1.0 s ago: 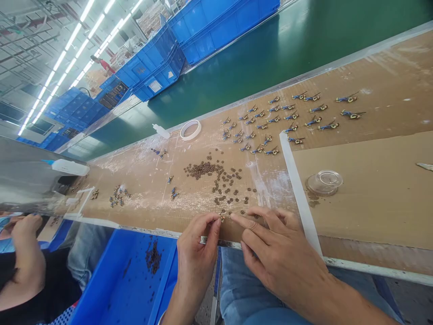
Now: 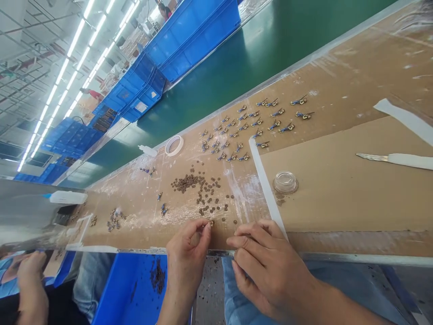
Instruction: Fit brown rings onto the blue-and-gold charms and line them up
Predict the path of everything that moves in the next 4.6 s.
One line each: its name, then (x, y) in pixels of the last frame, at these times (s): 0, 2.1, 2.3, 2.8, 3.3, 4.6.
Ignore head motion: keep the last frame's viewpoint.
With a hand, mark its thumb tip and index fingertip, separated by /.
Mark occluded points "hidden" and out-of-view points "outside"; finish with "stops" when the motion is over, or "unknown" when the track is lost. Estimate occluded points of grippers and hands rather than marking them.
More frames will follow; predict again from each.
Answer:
blue-and-gold charm: (210, 223) (233, 234) (227, 151) (235, 145) (241, 141) (241, 141)
left hand: (207, 225)/(211, 226) (228, 239)/(225, 234) (230, 157)/(231, 161) (219, 144)/(221, 148) (203, 227)/(208, 222) (211, 243)/(216, 235)
right hand: (236, 257)/(233, 261) (283, 262)/(263, 250) (356, 244)/(325, 234) (350, 228)/(331, 212) (292, 260)/(276, 245) (288, 258)/(267, 244)

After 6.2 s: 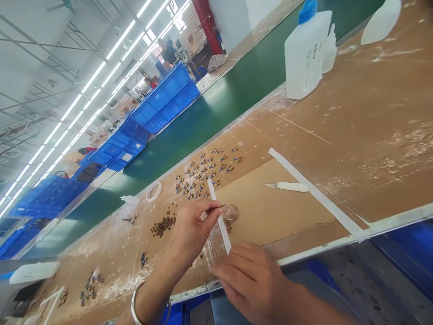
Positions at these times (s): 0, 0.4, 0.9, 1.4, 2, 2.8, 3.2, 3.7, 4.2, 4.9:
blue-and-gold charm: (221, 207) (227, 206) (184, 264) (187, 269) (186, 271) (170, 260) (180, 280) (201, 303) (201, 302) (197, 299)
white-handled craft knife: (288, 186) (288, 186) (288, 186) (288, 186) (288, 186) (288, 186) (288, 186) hidden hidden (258, 293)
left hand: (220, 207)/(223, 211) (224, 205)/(226, 209) (183, 267)/(183, 267) (186, 271)/(187, 272) (185, 272)/(185, 274) (170, 264)/(167, 262) (178, 285)/(177, 280) (203, 301)/(205, 304) (206, 298)/(210, 300) (206, 294)/(211, 301)
right hand: (225, 273)/(214, 275) (227, 273)/(217, 275) (217, 284)/(207, 283) (211, 282)/(204, 285) (213, 286)/(213, 296) (212, 285)/(208, 293) (232, 284)/(221, 280) unknown

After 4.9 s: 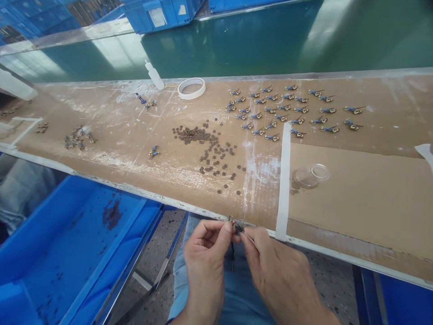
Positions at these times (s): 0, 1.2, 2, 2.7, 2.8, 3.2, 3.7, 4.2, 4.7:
blue-and-gold charm: (232, 223) (233, 229) (233, 226) (256, 228) (275, 213) (343, 158) (343, 162) (217, 185) (217, 187)
white-handled craft knife: (249, 237) (253, 245) (243, 235) (331, 254) (344, 249) (403, 228) (382, 206) (376, 197) (365, 194)
left hand: (232, 222)/(230, 228) (233, 226)/(232, 234) (233, 226)/(233, 233) (260, 229)/(248, 229) (279, 212)/(267, 209) (341, 158)/(340, 165) (340, 161)/(337, 170) (219, 188)/(212, 187) (218, 187)/(213, 190)
right hand: (249, 236)/(246, 246) (247, 237)/(247, 247) (247, 237)/(249, 255) (321, 252)/(302, 247) unknown

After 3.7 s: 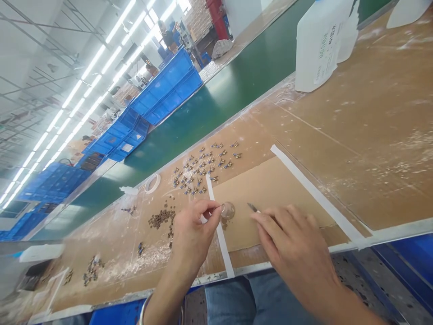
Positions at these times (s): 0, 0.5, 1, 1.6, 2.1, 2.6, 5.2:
blue-and-gold charm: (221, 207) (180, 260) (185, 259) (186, 259) (188, 256) (187, 258) (182, 197)
white-handled craft knife: (264, 217) (259, 212) (257, 213) (257, 212) (256, 212) (264, 216) (264, 216)
left hand: (217, 208)/(221, 213) (177, 263)/(177, 263) (182, 261)/(183, 263) (182, 259)/(183, 263) (183, 259)/(186, 265) (183, 261)/(185, 265) (147, 243)/(144, 248)
right hand: (264, 220)/(254, 217) (255, 225)/(252, 216) (252, 225)/(251, 219) (255, 224)/(252, 218) (255, 224)/(253, 218) (264, 231)/(258, 222) (244, 259)/(229, 249)

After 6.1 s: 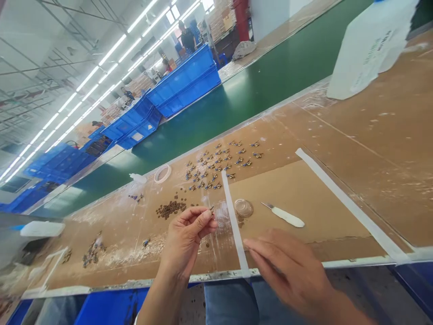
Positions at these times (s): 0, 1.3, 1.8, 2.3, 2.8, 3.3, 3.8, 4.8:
blue-and-gold charm: (212, 211) (233, 200) (187, 244) (198, 233) (202, 232) (201, 231) (202, 231) (206, 255)
left hand: (213, 212)/(207, 210) (236, 201)/(239, 204) (186, 248)/(183, 245) (191, 237)/(194, 237) (198, 232)/(199, 233) (199, 231)/(200, 232) (199, 230)/(201, 234) (200, 260)/(200, 256)
right hand: (257, 250)/(245, 244) (266, 250)/(255, 243) (236, 265)/(224, 263) (215, 252)/(210, 257) (218, 253)/(214, 257) (219, 253)/(215, 258) (219, 252)/(215, 258) (215, 257)/(207, 256)

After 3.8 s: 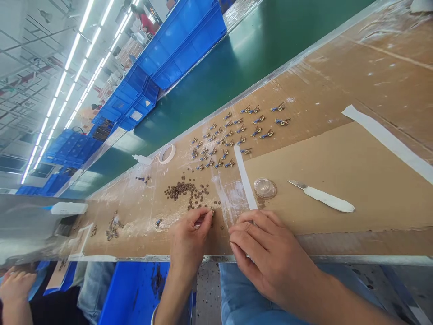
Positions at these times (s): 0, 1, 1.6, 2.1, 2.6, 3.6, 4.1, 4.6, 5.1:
blue-and-gold charm: (212, 211) (220, 244) (196, 198) (197, 134) hidden hidden hidden hidden hidden
blue-and-gold charm: (159, 223) (159, 223) (159, 223) (158, 225) (156, 228) (255, 183) (263, 175) (251, 186) (196, 232)
left hand: (210, 212)/(212, 215) (215, 248)/(214, 244) (195, 195)/(196, 197) (193, 123)/(191, 124) (154, 228)/(157, 226) (261, 182)/(253, 182) (265, 176)/(263, 181) (251, 187)/(246, 190) (196, 233)/(195, 229)
right hand: (237, 239)/(232, 245) (234, 250)/(224, 247) (249, 249)/(235, 241) (254, 238)/(240, 233) unknown

